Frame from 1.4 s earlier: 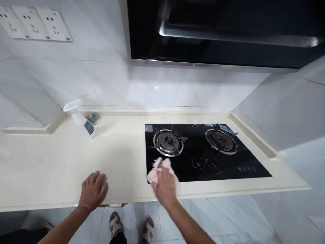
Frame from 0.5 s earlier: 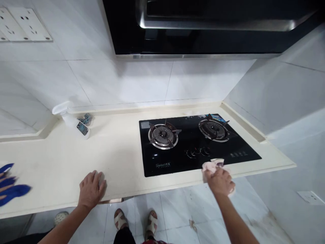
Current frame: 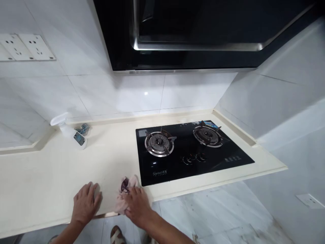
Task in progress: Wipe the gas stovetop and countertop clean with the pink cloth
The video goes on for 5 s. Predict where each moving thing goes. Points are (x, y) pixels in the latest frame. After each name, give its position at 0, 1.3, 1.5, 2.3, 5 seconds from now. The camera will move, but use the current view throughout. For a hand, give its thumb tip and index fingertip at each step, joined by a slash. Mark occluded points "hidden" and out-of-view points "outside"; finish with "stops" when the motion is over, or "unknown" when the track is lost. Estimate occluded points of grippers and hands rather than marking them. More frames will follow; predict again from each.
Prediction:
pink cloth with purple patch: (128, 191) (178, 149) (178, 153) (143, 170) (88, 171)
left hand: (98, 193)/(97, 185) (97, 194)/(97, 186) (98, 194)/(97, 186) (98, 195)/(98, 187) (93, 176)/(96, 167)
right hand: (127, 210)/(126, 194) (175, 148)/(176, 142) (174, 155)/(175, 149) (137, 178)/(135, 167) unknown

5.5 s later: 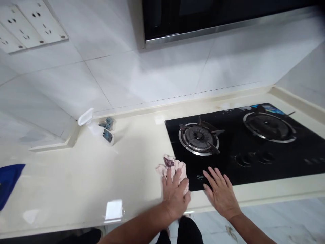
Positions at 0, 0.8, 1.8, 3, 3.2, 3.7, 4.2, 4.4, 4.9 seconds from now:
pink cloth with purple patch: (174, 172) (151, 190) (194, 162) (205, 182) (223, 165) (168, 177) (155, 150) (145, 181) (160, 187)
left hand: (186, 191)/(186, 179) (154, 214)/(160, 203) (181, 181)/(186, 170) (153, 184)/(155, 173) (153, 184)/(155, 173) (153, 186)/(154, 174) (149, 185)/(146, 172) (146, 193)/(144, 179) (145, 212)/(146, 197)
right hand: (206, 185)/(203, 171) (205, 183)/(203, 171) (182, 161)/(188, 153) (216, 179)/(217, 170) (229, 161)/(236, 153) (169, 189)/(168, 178) (149, 155)/(149, 147) (144, 190)/(138, 178) (154, 188)/(151, 179)

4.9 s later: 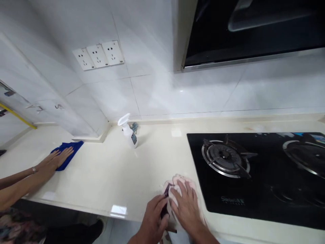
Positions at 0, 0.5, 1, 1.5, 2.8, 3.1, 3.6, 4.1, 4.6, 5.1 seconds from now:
pink cloth with purple patch: (179, 196) (139, 188) (186, 213) (215, 192) (183, 209) (221, 217) outside (288, 212) outside (228, 235)
left hand: (163, 215)/(166, 200) (136, 203)/(136, 190) (154, 204)/(157, 195) (160, 198)/(162, 190) stops
right hand: (173, 196)/(170, 186) (132, 201)/(129, 186) (192, 224)/(187, 211) (221, 198)/(222, 190) (185, 224)/(186, 212) (231, 230)/(226, 219) outside (277, 213)/(267, 203) (308, 236)/(302, 228) (232, 234)/(219, 226)

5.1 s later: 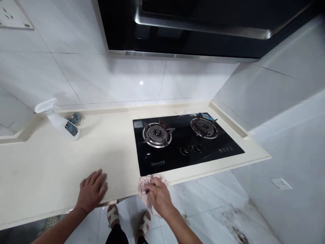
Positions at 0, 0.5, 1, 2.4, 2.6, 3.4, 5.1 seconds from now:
pink cloth with purple patch: (150, 190) (179, 191) (114, 184) (131, 192) (127, 182) (122, 139) (118, 198)
left hand: (103, 183)/(105, 175) (104, 186)/(106, 177) (94, 187)/(96, 177) (64, 197)/(67, 188) (65, 198)/(65, 185) (64, 199)/(59, 185) (65, 194)/(66, 187)
right hand: (152, 189)/(146, 187) (169, 184)/(166, 179) (117, 166)/(116, 164) (129, 197)/(132, 189) (123, 186)/(128, 178) (114, 138)/(122, 131) (120, 192)/(124, 186)

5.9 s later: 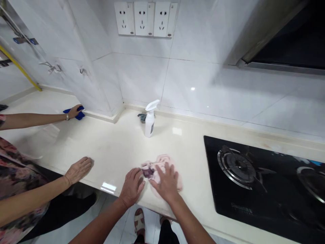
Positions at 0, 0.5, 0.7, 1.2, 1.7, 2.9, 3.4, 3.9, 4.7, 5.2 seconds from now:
pink cloth with purple patch: (161, 174) (175, 168) (185, 147) (204, 141) (214, 194) (236, 202) (236, 201) (232, 196) (209, 181) (204, 170)
right hand: (151, 181)/(156, 167) (179, 174)/(177, 166) (189, 148)/(188, 144) (199, 141)/(207, 136) (206, 202)/(210, 191) (246, 206)/(249, 193) (224, 193)/(230, 188) (228, 193)/(232, 182) (198, 172)/(209, 163) (200, 152)/(209, 148)

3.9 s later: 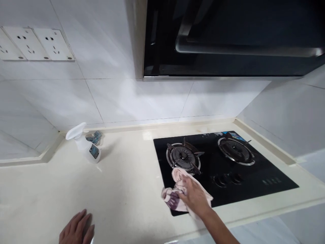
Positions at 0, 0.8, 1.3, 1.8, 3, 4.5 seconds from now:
pink cloth with purple patch: (184, 193) (165, 188) (160, 177) (159, 179) (152, 161) (178, 195)
right hand: (181, 191)/(182, 178) (154, 182)/(162, 168) (153, 160)/(160, 153) (151, 165)/(157, 156) (145, 163)/(146, 156) (174, 218)/(170, 200)

